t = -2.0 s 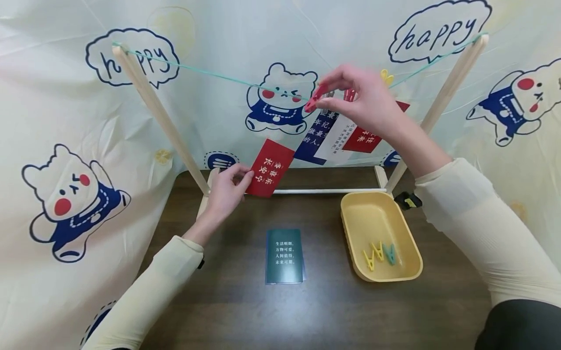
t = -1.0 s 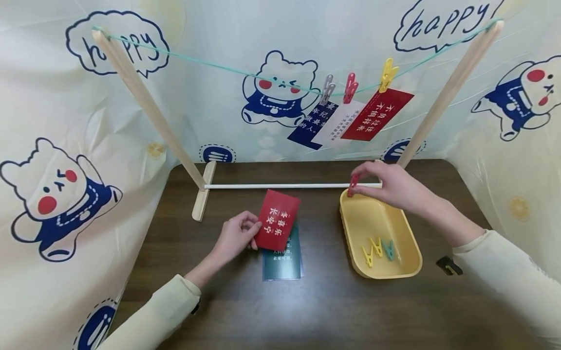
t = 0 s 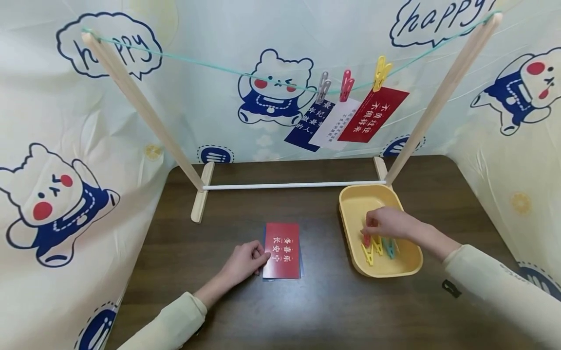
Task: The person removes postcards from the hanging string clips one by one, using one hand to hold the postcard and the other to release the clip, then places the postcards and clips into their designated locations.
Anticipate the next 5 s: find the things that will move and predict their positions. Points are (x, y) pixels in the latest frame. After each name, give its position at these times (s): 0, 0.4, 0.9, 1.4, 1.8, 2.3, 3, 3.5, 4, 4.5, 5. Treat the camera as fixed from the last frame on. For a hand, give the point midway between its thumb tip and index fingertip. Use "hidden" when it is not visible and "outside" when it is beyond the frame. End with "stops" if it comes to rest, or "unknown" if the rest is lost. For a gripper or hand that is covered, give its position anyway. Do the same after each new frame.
red postcard: (281, 251) (286, 250) (289, 263) stops
dark blue postcard: (308, 126) (308, 126) (308, 126) (308, 126) (308, 126) (308, 126) (314, 128) (314, 127) (312, 128) (310, 134) (295, 147)
gray clothespin: (323, 87) (323, 87) (323, 87) (323, 87) (323, 87) (323, 87) (323, 88) (323, 90) (324, 90) (329, 82) (332, 73)
left hand: (259, 257) (259, 259) (259, 258) (260, 254) (262, 216) (279, 149) (295, 126) (294, 129) (293, 130) (291, 135) (274, 149)
right hand: (357, 233) (359, 236) (357, 233) (355, 219) (356, 193) (337, 126) (311, 84) (312, 82) (315, 84) (322, 70) (329, 63)

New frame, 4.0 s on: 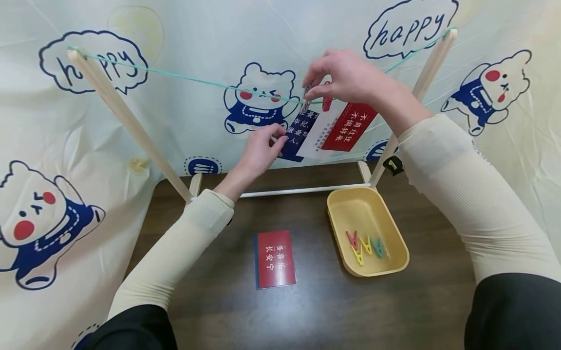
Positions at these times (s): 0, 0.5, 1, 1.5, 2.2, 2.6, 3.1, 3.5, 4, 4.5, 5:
dark blue postcard: (297, 135) (295, 141) (281, 154) (267, 176) (274, 233) (277, 252) (276, 257) stops
gray clothespin: (306, 99) (310, 91) (313, 83) (322, 90) (348, 150) (352, 193) (366, 242) (373, 258) (375, 262) stops
left hand: (279, 137) (277, 143) (261, 156) (245, 179) (252, 237) (255, 255) (252, 264) (252, 264) (252, 264) (252, 267) (254, 259)
right hand: (298, 93) (303, 81) (309, 74) (322, 81) (348, 149) (348, 195) (356, 240) (365, 255) (364, 246) (354, 240) (354, 225)

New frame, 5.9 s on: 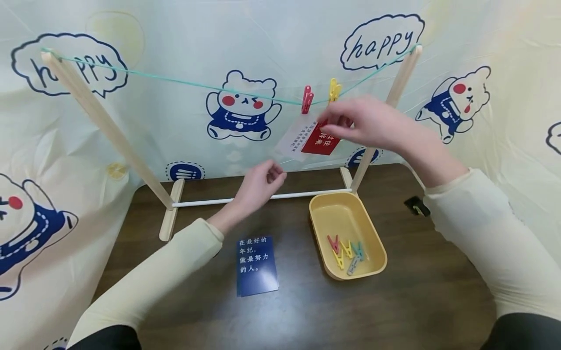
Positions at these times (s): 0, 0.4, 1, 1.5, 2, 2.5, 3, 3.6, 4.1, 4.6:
white postcard: (296, 138) (296, 138) (303, 139) (303, 139) (299, 145) (289, 167) (270, 193) (256, 226) (256, 252) (255, 264)
red clothespin: (307, 99) (307, 99) (308, 101) (309, 103) (310, 91) (318, 82) (323, 103) (344, 177) (337, 227) (335, 254)
left hand: (275, 175) (279, 138) (289, 135) (287, 136) (283, 143) (271, 166) (250, 190) (237, 225) (235, 253) (230, 269)
right hand: (313, 129) (299, 90) (300, 96) (301, 95) (304, 80) (315, 73) (324, 97) (342, 178) (331, 225) (327, 249)

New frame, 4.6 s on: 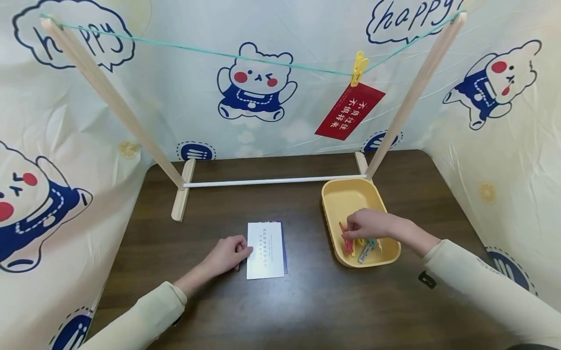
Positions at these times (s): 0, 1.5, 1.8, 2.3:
left hand: (241, 253) (272, 214) (298, 180) (317, 135)
right hand: (340, 238) (366, 179) (374, 125) (360, 51)

